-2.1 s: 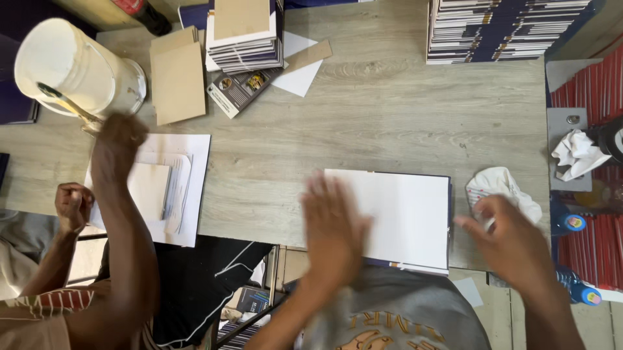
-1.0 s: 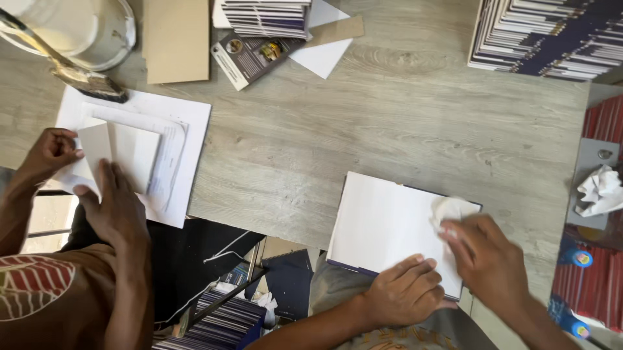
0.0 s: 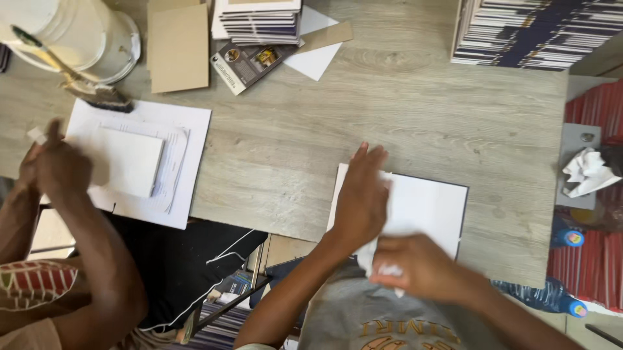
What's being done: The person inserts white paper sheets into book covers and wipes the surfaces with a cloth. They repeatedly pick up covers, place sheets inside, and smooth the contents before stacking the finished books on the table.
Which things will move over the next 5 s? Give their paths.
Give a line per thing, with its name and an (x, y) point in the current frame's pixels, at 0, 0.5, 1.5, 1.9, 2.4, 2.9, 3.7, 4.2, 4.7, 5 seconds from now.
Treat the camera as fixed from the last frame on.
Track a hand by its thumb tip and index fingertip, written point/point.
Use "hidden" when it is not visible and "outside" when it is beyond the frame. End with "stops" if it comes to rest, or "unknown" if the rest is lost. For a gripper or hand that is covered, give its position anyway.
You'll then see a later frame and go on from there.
white wiping cloth: (378, 262) (460, 257) (500, 244) stops
navy book cover with white lining: (404, 216) (404, 216) (402, 221) (433, 187) (383, 119) stops
white paper sheet: hidden (245, 142) (245, 142) (245, 142) (240, 146) (246, 138) (347, 202) (400, 313) (404, 240) (401, 229)
navy printed book cover: hidden hidden hidden (405, 231) (405, 231) (405, 231) (405, 231) (405, 231) (405, 231) (415, 185)
left hand: (387, 187)/(382, 161) (378, 197)/(342, 165) (362, 197)/(336, 164) (331, 171)/(308, 131) (221, 175)/(215, 180) (221, 172)/(225, 170) (331, 227)/(321, 207) (380, 261)/(380, 261) (340, 201)/(335, 204) (348, 192)/(332, 173)
right hand: (376, 272)/(384, 267) (411, 281)/(415, 290) (451, 223)/(474, 192) (520, 168)/(515, 153) (479, 128)/(472, 124) (460, 161)/(452, 157) (352, 218)/(358, 222) (426, 289)/(428, 287) (476, 221)/(476, 224) (460, 210)/(469, 196)

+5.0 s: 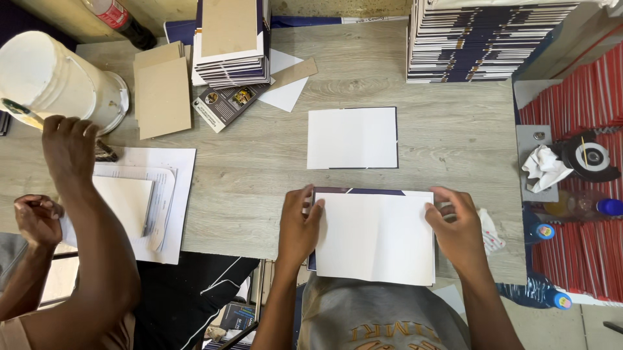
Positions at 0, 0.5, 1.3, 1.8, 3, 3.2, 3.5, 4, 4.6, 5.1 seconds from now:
white wiping cloth: (489, 231) (489, 231) (489, 231) (489, 231) (489, 231) (489, 231) (489, 231) (489, 231) (489, 231) (458, 223)
white paper sheet: (375, 237) (379, 248) (392, 268) (391, 272) (388, 270) (360, 242) (401, 207) (391, 219) (387, 234) (375, 230)
navy printed book cover: (372, 192) (379, 203) (393, 231) (385, 233) (377, 227) (358, 243) (400, 207) (390, 219) (385, 233) (374, 229)
left hand: (323, 207)/(309, 192) (324, 216)/(321, 206) (326, 242)/(320, 220) (319, 244)/(323, 234) (309, 241)/(314, 226) (285, 229)/(287, 212) (331, 252)/(328, 226) (327, 258)/(338, 257) (408, 245)/(376, 197) (450, 302)/(417, 238)
right hand: (430, 214)/(437, 200) (446, 221)/(453, 207) (470, 231)/(460, 237) (466, 229)/(457, 236) (456, 235)/(452, 239) (437, 262)/(428, 266) (466, 249)/(454, 239) (452, 272)/(453, 241) (431, 281)/(437, 250) (478, 218)/(479, 233)

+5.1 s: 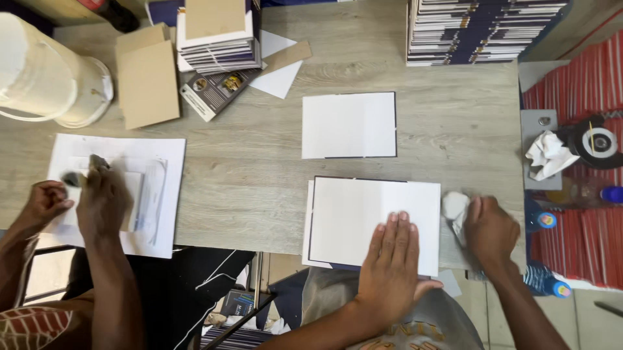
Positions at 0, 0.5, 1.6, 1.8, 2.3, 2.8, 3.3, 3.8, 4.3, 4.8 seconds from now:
white wiping cloth: (456, 209) (410, 182) (379, 185) (351, 236) (393, 205) (380, 217) (421, 273) (439, 210) stops
navy printed book cover: (372, 223) (372, 223) (372, 223) (372, 223) (364, 220) (363, 219) (370, 221) (370, 215) (349, 116) (360, 111)
left hand: (448, 291)/(413, 227) (443, 285)/(412, 231) (393, 246)/(372, 207) (350, 188)/(315, 164) (329, 184)/(312, 167) (328, 182)/(321, 172) (326, 186)/(323, 175) (300, 176)/(309, 184) (306, 147)/(300, 129) (319, 117)/(325, 108)
right hand: (476, 202)/(476, 216) (430, 182)/(440, 195) (419, 181)/(427, 195) (379, 236)/(390, 252) (424, 196)/(427, 217) (398, 207)/(412, 220) (430, 251)/(444, 241) (435, 205)/(445, 192) (408, 143)/(397, 136) (390, 128)/(402, 107)

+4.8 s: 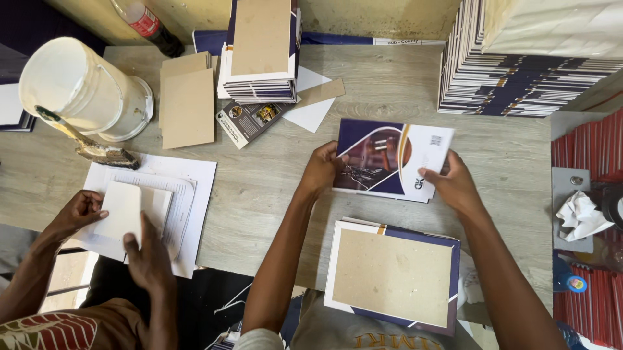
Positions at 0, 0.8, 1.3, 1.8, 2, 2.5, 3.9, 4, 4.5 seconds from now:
navy printed book cover: (392, 159) (392, 166) (385, 167) (382, 173) stops
white paper sheet: hidden hidden hidden (223, 185) (223, 185) (251, 199) outside outside outside
left hand: (353, 162)/(359, 155) (342, 173)/(349, 170) (354, 157)/(349, 139) (374, 167)/(362, 141) (374, 165)/(361, 138) (247, 179)/(237, 175) (361, 332)/(354, 343) outside (333, 273)/(326, 278)
right hand: (422, 180)/(433, 160) (432, 176)/(432, 174) (424, 176)/(431, 175) (379, 183)/(391, 144) (399, 170)/(406, 146) (471, 278)/(472, 270) (403, 336)/(407, 328) outside (486, 310)/(486, 317)

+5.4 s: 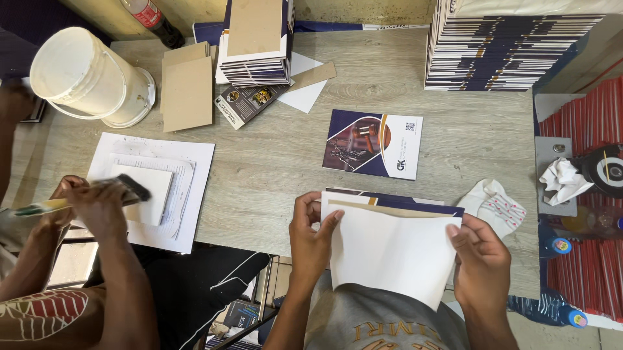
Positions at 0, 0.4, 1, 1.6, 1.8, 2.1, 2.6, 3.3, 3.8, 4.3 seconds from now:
white paper sheet: (391, 253) (399, 255) (402, 254) (401, 260) (400, 261) (400, 260) (398, 264) (371, 236) (384, 230) (377, 226)
navy printed book cover: (392, 205) (397, 209) (400, 212) (401, 216) (400, 218) (401, 220) (399, 225) (373, 234) (384, 229) (378, 225)
left hand: (341, 216)/(324, 195) (337, 220)/(332, 201) (337, 223)/(336, 214) (337, 223)/(341, 230) (336, 223)/(339, 234) (333, 225)/(338, 235) (331, 228)/(336, 235) (303, 218)/(308, 211) (358, 249)/(353, 220) (352, 226)/(318, 194)
right hand: (452, 235)/(464, 220) (464, 232)/(460, 237) (469, 229)/(466, 242) (471, 227)/(461, 237) (469, 229)/(461, 239) (472, 232)/(463, 246) (469, 235)/(479, 269) (439, 256)/(431, 245) (434, 263)/(456, 238) (453, 246)/(459, 235)

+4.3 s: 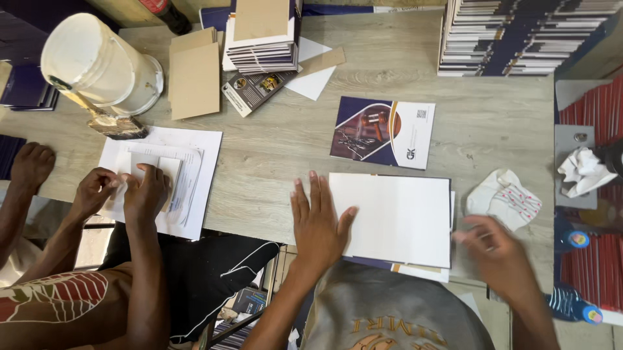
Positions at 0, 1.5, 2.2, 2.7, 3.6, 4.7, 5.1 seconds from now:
white wiping cloth: (503, 199) (422, 170) (402, 255) (405, 227) (409, 189) (471, 257) (471, 257)
white paper sheet: (391, 220) (391, 220) (391, 220) (391, 220) (383, 216) (389, 185) (386, 133)
navy printed book cover: (392, 219) (392, 219) (392, 219) (392, 219) (384, 216) (390, 185) (387, 133)
left hand: (359, 215)/(324, 183) (449, 287)/(461, 253) (394, 270)/(389, 255) (363, 197)/(351, 168) (346, 181)/(340, 180) (321, 149)/(334, 138) (354, 114)/(336, 108)
right hand: (463, 238)/(469, 227) (422, 192)/(422, 181) (394, 248)/(392, 246) (363, 254)/(376, 253) (403, 199)/(421, 196) (444, 176)/(468, 146) (430, 144)/(440, 126)

